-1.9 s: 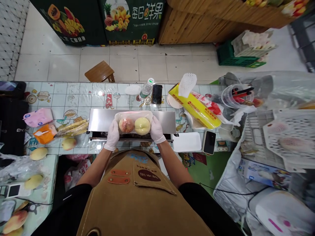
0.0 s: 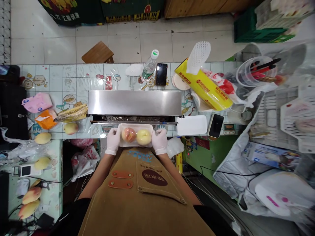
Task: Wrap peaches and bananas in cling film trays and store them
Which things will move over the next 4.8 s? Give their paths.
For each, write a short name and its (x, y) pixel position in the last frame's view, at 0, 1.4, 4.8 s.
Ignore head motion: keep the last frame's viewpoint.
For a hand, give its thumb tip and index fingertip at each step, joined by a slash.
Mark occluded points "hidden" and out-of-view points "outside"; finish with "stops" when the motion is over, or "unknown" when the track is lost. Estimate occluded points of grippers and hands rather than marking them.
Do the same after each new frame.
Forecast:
white foam tray packed with two peaches: (136, 136) (137, 137) outside
left hand: (121, 126)/(120, 132) (157, 122)/(157, 123) outside
right hand: (153, 130)/(156, 130) (150, 125)/(140, 128) outside

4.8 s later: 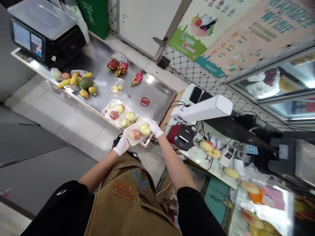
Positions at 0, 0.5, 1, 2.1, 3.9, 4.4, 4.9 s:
white foam tray packed with two peaches: (139, 132) (136, 124) (137, 124) hidden hidden hidden hidden
right hand: (147, 117)/(146, 117) (138, 108)/(139, 108) (147, 108)/(143, 110) outside unknown

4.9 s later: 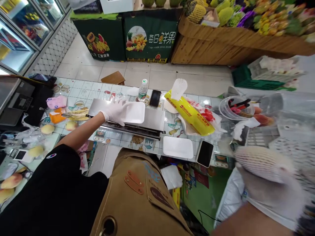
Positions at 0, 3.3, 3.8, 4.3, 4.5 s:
red-blushed peach: (258, 163) (292, 184) (264, 185) (222, 175) (198, 166)
pale yellow peach: hidden (294, 162) (249, 156) (211, 147) (193, 139)
white foam fruit net: hidden (303, 164) (260, 154) (271, 107) (276, 86)
left hand: (123, 124)/(129, 103) (286, 171)/(281, 165) (275, 177)/(253, 146) (208, 148)/(228, 160) (185, 138)/(208, 155)
right hand: (265, 163)/(267, 152) outside/(303, 151) outside/(297, 156) unknown

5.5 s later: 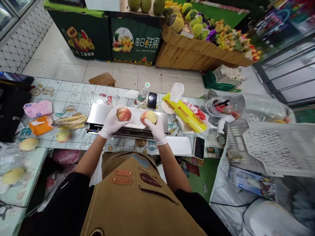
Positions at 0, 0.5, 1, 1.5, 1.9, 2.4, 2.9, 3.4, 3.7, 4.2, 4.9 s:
pale yellow peach: (149, 118) (141, 115) (138, 117) (135, 116) stops
left hand: (128, 121)/(123, 109) (129, 122)/(129, 108) (125, 120)/(128, 108) (123, 123)/(123, 106) (100, 120)/(100, 118) (92, 128)/(94, 127) (90, 129)/(92, 128) (91, 129)/(94, 128) (100, 128)/(100, 128) (112, 127)/(108, 132) (114, 136)/(115, 132)
right hand: (144, 119)/(149, 113) (136, 116)/(145, 110) (133, 123)/(141, 109) (128, 123)/(137, 107) (148, 128)/(146, 128) (139, 140)/(136, 135) (140, 137)/(135, 134) (137, 137)/(131, 134) (134, 138)/(130, 130) (134, 141)/(131, 132) (129, 139)/(125, 128)

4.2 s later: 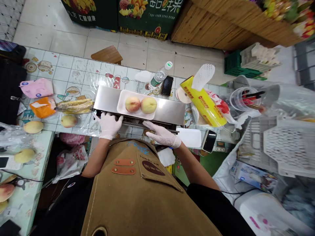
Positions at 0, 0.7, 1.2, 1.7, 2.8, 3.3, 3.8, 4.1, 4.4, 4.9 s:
clear cling film: hidden hidden hidden hidden hidden hidden (128, 128) (135, 130) (136, 132) (139, 130)
left hand: (121, 116)/(117, 121) (123, 125)/(124, 121) (131, 121)/(130, 120) (135, 120)/(135, 122) (137, 123)/(136, 120) (137, 121)/(137, 122) (137, 134)/(136, 136) (133, 136)/(133, 139) (122, 123)/(121, 132) (122, 119)/(122, 128)
right hand: (146, 134)/(142, 122) (139, 131)/(135, 118) (143, 129)/(139, 120) (147, 133)/(139, 121) (144, 133)/(138, 120) (148, 136)/(140, 123) (150, 150)/(141, 136) (142, 144)/(137, 140) (157, 129)/(152, 134) (160, 127)/(156, 133)

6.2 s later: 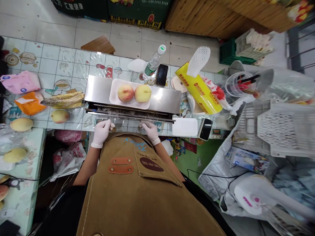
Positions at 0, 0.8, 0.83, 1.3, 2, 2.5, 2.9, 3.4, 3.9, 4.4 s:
clear cling film: (127, 122) (129, 123) (129, 123) (132, 124) (135, 124) (135, 125) (135, 125) (137, 126) stops
left hand: (111, 120)/(114, 127) (110, 118)/(113, 125) (110, 118)/(113, 125) (115, 118)/(115, 121) (115, 119)/(116, 119) (114, 120)/(112, 123) (114, 119)/(112, 122) (113, 118)/(115, 122) (112, 118)/(114, 120) (120, 119)/(116, 118)
right hand: (141, 124)/(141, 124) (145, 128)/(145, 130) (145, 129)/(145, 130) (149, 135)/(150, 139) (155, 137)/(157, 141) (155, 137)/(157, 141) (155, 137)/(157, 141) stops

